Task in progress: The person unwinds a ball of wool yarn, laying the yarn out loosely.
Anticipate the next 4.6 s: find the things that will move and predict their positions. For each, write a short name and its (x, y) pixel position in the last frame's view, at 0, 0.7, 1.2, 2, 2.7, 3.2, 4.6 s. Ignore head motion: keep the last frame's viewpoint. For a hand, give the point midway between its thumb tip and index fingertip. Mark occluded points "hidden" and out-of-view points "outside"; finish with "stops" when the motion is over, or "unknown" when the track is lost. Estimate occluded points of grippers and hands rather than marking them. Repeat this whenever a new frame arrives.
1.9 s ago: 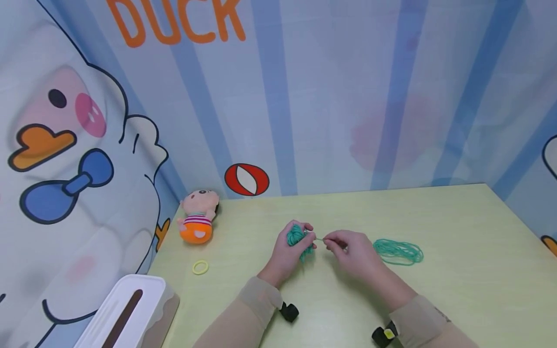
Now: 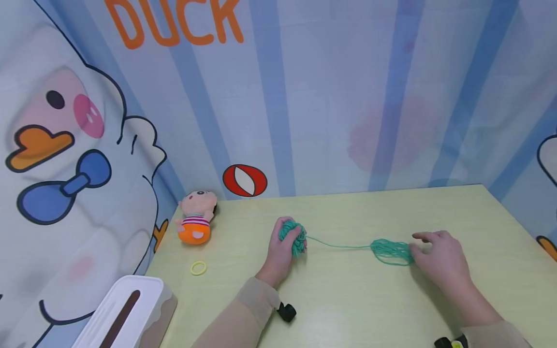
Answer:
right hand: (400, 234) (312, 237) (344, 221) (398, 218) (405, 238) (329, 230) (378, 218)

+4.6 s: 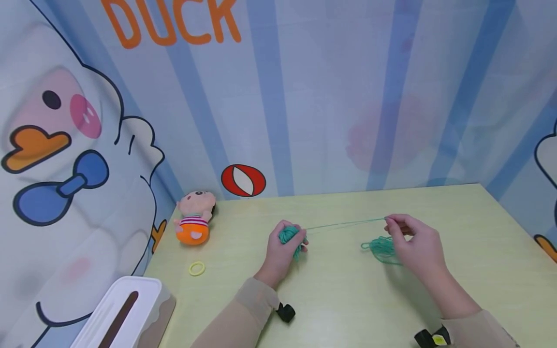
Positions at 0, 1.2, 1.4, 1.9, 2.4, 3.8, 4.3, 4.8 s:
loose green yarn loops: (385, 249) (385, 249) (385, 249) (385, 249) (385, 249) (385, 249) (392, 251) (397, 251)
right hand: (376, 218) (401, 235) (378, 225) (309, 233) (328, 217) (405, 228) (397, 240) (322, 230)

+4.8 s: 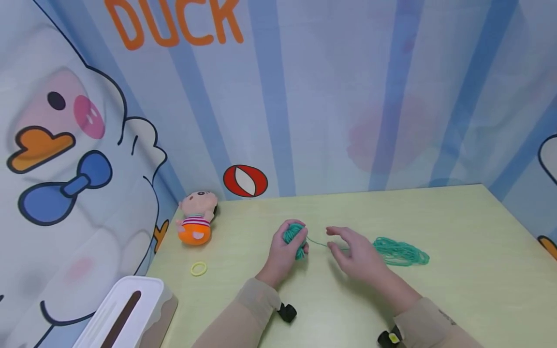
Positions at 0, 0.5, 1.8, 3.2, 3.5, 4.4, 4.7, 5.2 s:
right hand: (324, 230) (315, 229) (400, 222) (329, 224) (311, 229) (355, 212) (380, 218) (406, 230)

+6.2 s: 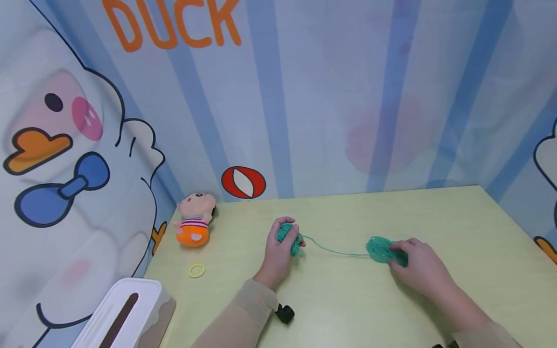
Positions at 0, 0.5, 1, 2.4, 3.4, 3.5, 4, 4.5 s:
right hand: (380, 249) (342, 229) (306, 235) (397, 218) (308, 238) (307, 241) (326, 225) (355, 215)

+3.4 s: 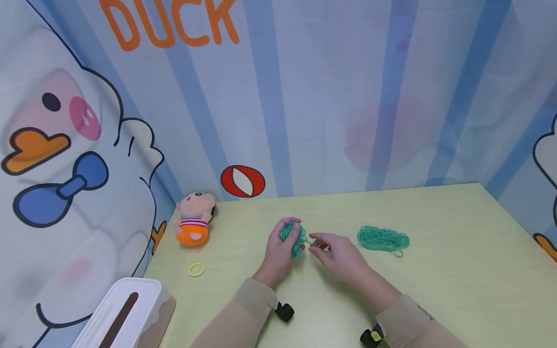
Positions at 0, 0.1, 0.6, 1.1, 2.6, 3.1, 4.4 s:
right hand: (307, 237) (306, 239) (326, 223) (354, 213) (349, 226) (306, 238) (375, 213)

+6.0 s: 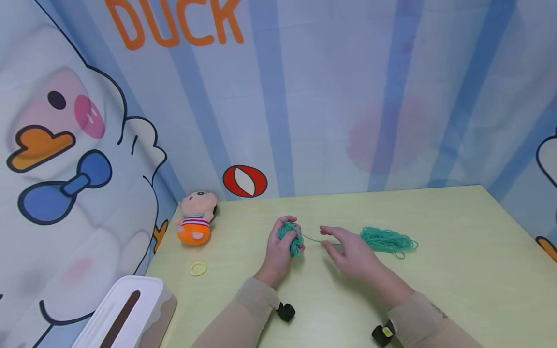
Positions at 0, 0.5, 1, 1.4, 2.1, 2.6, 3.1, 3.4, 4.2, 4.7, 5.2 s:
right hand: (318, 230) (313, 232) (336, 212) (360, 211) (401, 220) (392, 229) (319, 228) (307, 231) (354, 208) (390, 215) (401, 227)

